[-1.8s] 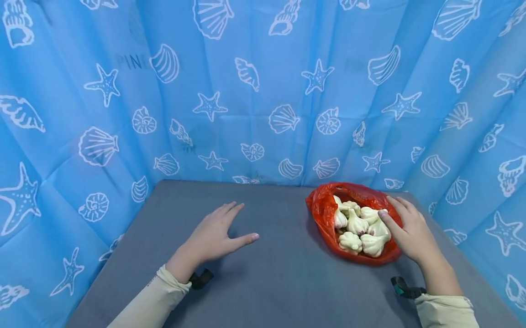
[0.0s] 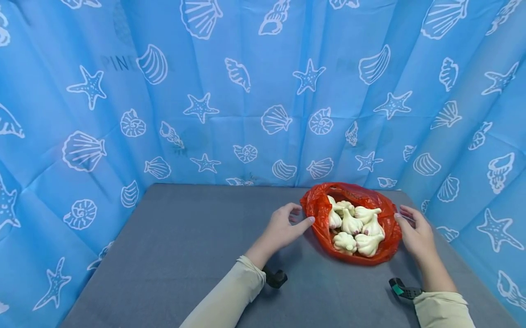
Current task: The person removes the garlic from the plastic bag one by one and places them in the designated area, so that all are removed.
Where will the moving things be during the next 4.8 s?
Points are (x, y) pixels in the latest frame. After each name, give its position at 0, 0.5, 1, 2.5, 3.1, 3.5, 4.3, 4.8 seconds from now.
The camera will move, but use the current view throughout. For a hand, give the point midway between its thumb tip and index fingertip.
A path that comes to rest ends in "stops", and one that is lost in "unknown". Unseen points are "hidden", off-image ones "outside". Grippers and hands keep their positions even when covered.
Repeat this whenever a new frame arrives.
left hand: (313, 214) (323, 216) (338, 228) (356, 249) stops

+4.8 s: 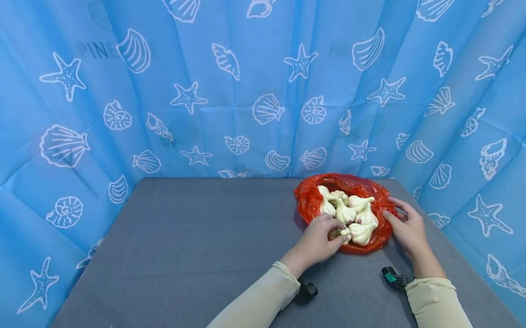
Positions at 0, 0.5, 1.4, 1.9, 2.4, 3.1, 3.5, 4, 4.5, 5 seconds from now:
white garlic bulb: (342, 233) (341, 227) (282, 208) (247, 198) (232, 202) (229, 207) (228, 208) (224, 206) (217, 203) (216, 205)
left hand: (351, 235) (351, 220) (288, 196) (252, 187) (237, 192) (232, 196) (229, 198) (224, 196) (217, 194) (215, 197)

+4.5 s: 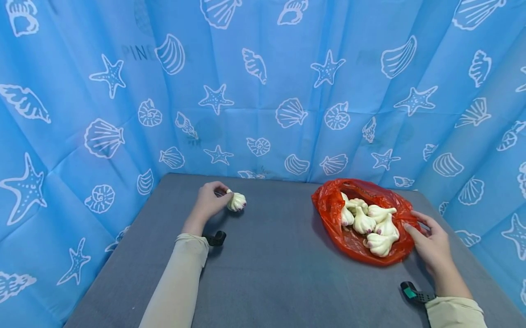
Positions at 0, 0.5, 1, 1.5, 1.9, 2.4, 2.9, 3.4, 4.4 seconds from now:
left hand: (236, 193) (234, 196) (233, 194) (232, 192) (243, 186) (279, 194) (316, 206) (350, 214) (389, 235)

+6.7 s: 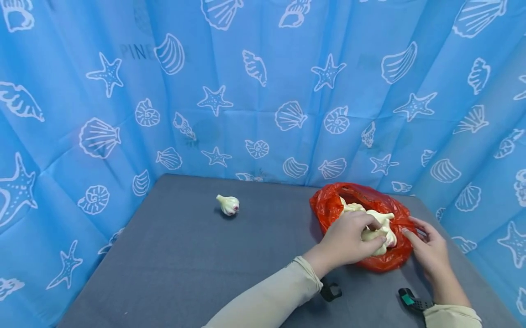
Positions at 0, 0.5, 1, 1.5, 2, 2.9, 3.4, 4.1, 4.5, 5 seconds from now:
white garlic bulb: (375, 241) (338, 219) (291, 207) (272, 206) (268, 209) (267, 211) (266, 210) (244, 223) stops
left hand: (389, 235) (344, 212) (297, 199) (278, 197) (273, 199) (271, 199) (268, 199) (268, 201) (268, 200) (274, 202)

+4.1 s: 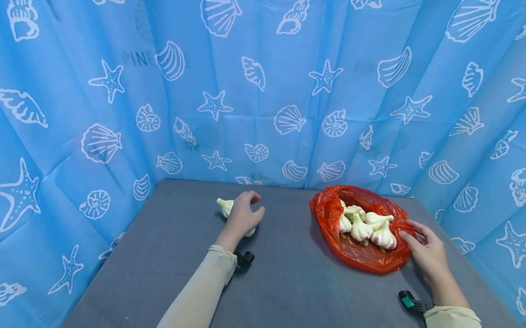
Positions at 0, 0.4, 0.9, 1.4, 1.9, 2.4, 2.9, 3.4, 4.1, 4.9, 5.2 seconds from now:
left hand: (268, 204) (268, 203) (274, 205) (288, 205) (309, 205) (330, 206) (351, 213) (363, 222) (369, 220) (369, 225) (370, 225)

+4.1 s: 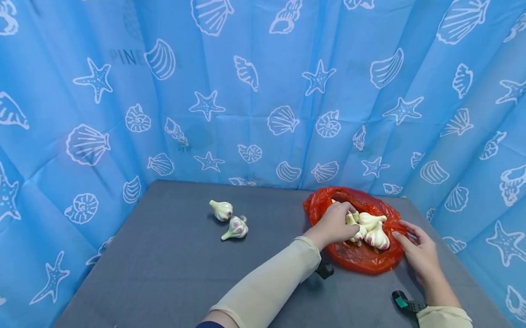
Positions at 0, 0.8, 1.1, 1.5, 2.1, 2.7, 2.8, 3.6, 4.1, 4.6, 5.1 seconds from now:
white garlic bulb: (358, 232) (358, 232) (359, 235) (360, 238) (366, 234) (356, 222) (350, 219) (304, 213) (286, 215) (278, 215) (272, 217)
left hand: (363, 221) (363, 226) (363, 225) (361, 232) (367, 227) (355, 214) (350, 212) (303, 207) (287, 209) (278, 208) (274, 210)

